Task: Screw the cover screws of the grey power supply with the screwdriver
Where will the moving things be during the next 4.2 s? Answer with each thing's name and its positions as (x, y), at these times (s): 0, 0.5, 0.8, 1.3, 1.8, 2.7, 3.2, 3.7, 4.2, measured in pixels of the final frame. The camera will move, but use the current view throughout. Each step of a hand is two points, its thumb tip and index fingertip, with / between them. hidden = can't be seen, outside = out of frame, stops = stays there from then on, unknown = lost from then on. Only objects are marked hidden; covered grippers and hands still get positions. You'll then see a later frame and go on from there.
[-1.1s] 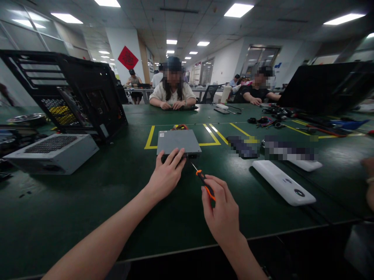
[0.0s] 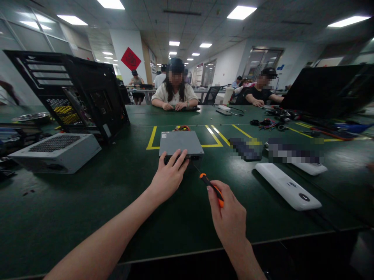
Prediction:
right hand: (211, 190)/(210, 183) (206, 191)/(207, 184) (207, 191)/(209, 181) (208, 190)/(209, 181) (206, 192)/(202, 182) (207, 189)/(209, 180) (208, 191)/(209, 182) (208, 189)/(210, 179) (209, 189)/(211, 179)

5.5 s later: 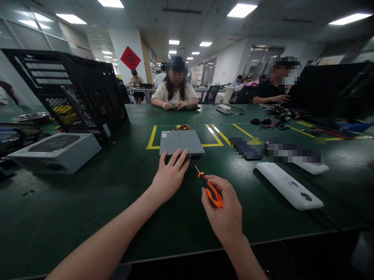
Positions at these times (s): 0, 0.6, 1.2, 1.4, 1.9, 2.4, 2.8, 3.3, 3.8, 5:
orange and black screwdriver: (206, 183) (210, 184) (210, 190) (208, 192) (206, 193) (209, 185) (206, 183) stops
left hand: (183, 171)/(191, 160) (183, 172)/(191, 160) (183, 159)/(190, 165) (184, 160)/(187, 164) (185, 160)/(188, 166) (184, 162)/(190, 167) (185, 164)/(190, 167) (186, 168)/(189, 166) (186, 169)/(190, 162) (184, 173)/(190, 159)
right hand: (206, 190)/(207, 180) (210, 191)/(210, 186) (211, 201)/(213, 195) (210, 202)/(211, 198) (207, 202)/(207, 198) (210, 194)/(210, 189) (207, 191)/(205, 186) (205, 192)/(204, 186) (205, 191)/(206, 184) (207, 191)/(209, 185)

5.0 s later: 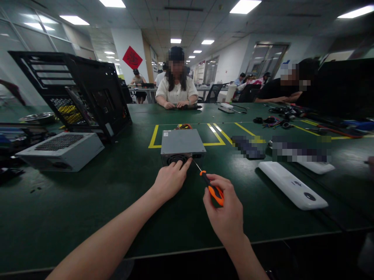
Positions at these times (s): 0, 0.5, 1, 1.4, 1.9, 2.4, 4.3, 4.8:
orange and black screwdriver: (207, 181) (212, 183) (219, 178) (224, 181) (222, 150) (224, 182) hidden (149, 151)
grey power supply with coloured cables: (183, 145) (183, 145) (183, 145) (183, 145) (183, 145) (183, 145) (146, 160) (112, 172)
left hand: (186, 172)/(191, 158) (186, 171)/(191, 158) (189, 174)/(192, 166) (189, 174)/(193, 166) (177, 160)/(182, 151) (176, 160)/(181, 150) (126, 170)/(127, 165) unknown
right hand: (208, 189)/(210, 183) (215, 191)/(216, 187) (225, 187)/(220, 177) (229, 188)/(224, 180) (226, 148)/(219, 149) (225, 187)/(224, 182) unknown

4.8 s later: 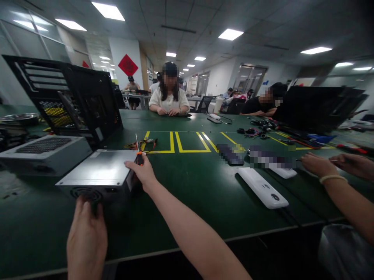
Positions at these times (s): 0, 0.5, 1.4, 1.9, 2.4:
orange and black screwdriver: (139, 156) (98, 174) (81, 185) (79, 185) (87, 179)
grey power supply with coloured cables: (102, 174) (52, 195) (41, 202) (34, 204) (43, 199)
right hand: (125, 161)/(135, 154) (70, 199)/(107, 156) (65, 211)/(89, 160) (65, 214)/(85, 162) (69, 206)/(90, 157)

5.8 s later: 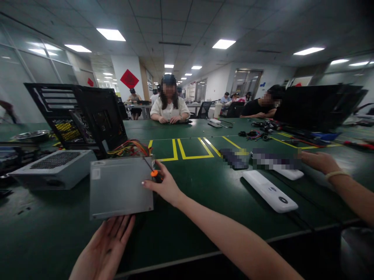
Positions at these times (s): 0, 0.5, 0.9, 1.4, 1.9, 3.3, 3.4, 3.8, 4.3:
orange and black screwdriver: (155, 174) (198, 155) (205, 151) (206, 150) (210, 206) (195, 221) (195, 221) (196, 220) (198, 218)
grey power supply with coloured cables: (122, 187) (176, 161) (184, 162) stops
left hand: (110, 229)/(118, 210) (142, 198)/(147, 202) (170, 177)/(172, 178) (188, 184)/(191, 185) (177, 179)/(183, 181) (172, 173)/(182, 173) (172, 173)/(182, 173) (171, 174)/(180, 173) (181, 191)/(185, 175)
right hand: (142, 185)/(154, 161) (191, 156)/(189, 157) (199, 152)/(197, 156) (205, 149)/(202, 152) (214, 213)/(212, 202) (198, 231)/(194, 217) (198, 231)/(195, 217) (199, 230)/(196, 216) (200, 228)/(198, 215)

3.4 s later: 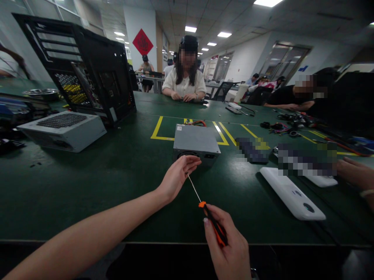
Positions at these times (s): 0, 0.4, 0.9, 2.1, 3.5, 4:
orange and black screwdriver: (206, 212) (207, 211) (210, 209) (217, 215) (236, 193) (236, 190)
left hand: (186, 156)/(197, 158) (184, 156)/(194, 157) (193, 177)/(200, 160) (195, 185)/(219, 181) (196, 167)/(199, 166) (194, 165)/(198, 163)
right hand: (208, 223)/(207, 208) (209, 222)/(207, 207) (212, 221)/(210, 206) (220, 226)/(216, 211) (236, 200)/(235, 190) (237, 196)/(236, 186)

